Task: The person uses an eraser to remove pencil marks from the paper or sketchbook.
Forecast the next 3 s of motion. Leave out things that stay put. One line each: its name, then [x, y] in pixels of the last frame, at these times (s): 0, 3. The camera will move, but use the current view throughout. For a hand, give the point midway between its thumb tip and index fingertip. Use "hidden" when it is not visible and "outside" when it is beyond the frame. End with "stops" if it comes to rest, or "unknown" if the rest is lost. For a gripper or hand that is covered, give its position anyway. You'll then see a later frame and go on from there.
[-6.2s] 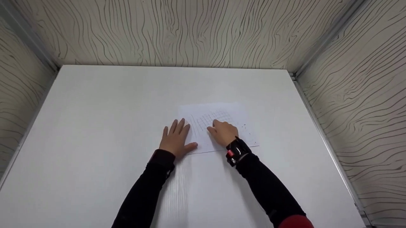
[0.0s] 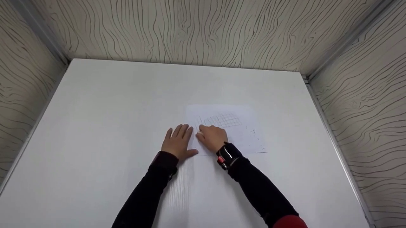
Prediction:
small white eraser: [199, 131] [214, 126]
right hand: [207, 139] [222, 134]

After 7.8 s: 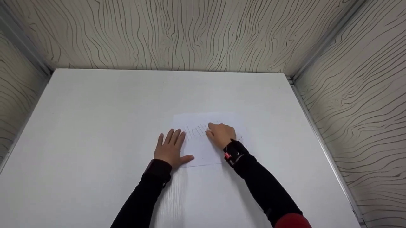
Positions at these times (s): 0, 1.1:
small white eraser: [208, 129] [194, 137]
right hand: [217, 137] [200, 145]

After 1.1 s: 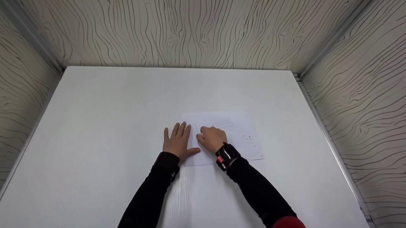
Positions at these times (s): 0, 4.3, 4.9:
right hand: [207, 141] [208, 141] [216, 140]

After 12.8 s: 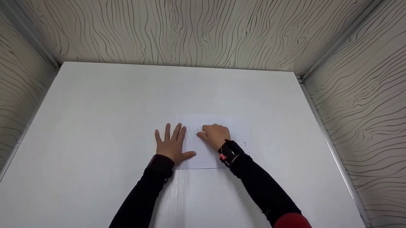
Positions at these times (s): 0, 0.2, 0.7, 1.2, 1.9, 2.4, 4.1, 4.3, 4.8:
small white eraser: [201, 131] [217, 124] [214, 126] [199, 134] [212, 131] [204, 130] hidden [201, 120] [202, 119]
white paper sheet with pencil marks: [213, 141] [213, 141] [213, 141] [216, 140] [217, 139] [218, 132] stops
left hand: [195, 146] [195, 147] [193, 144] [189, 156] [202, 166] [201, 160] [197, 158] stops
right hand: [210, 138] [220, 135] [220, 136] [209, 142] [219, 140] [209, 139] unknown

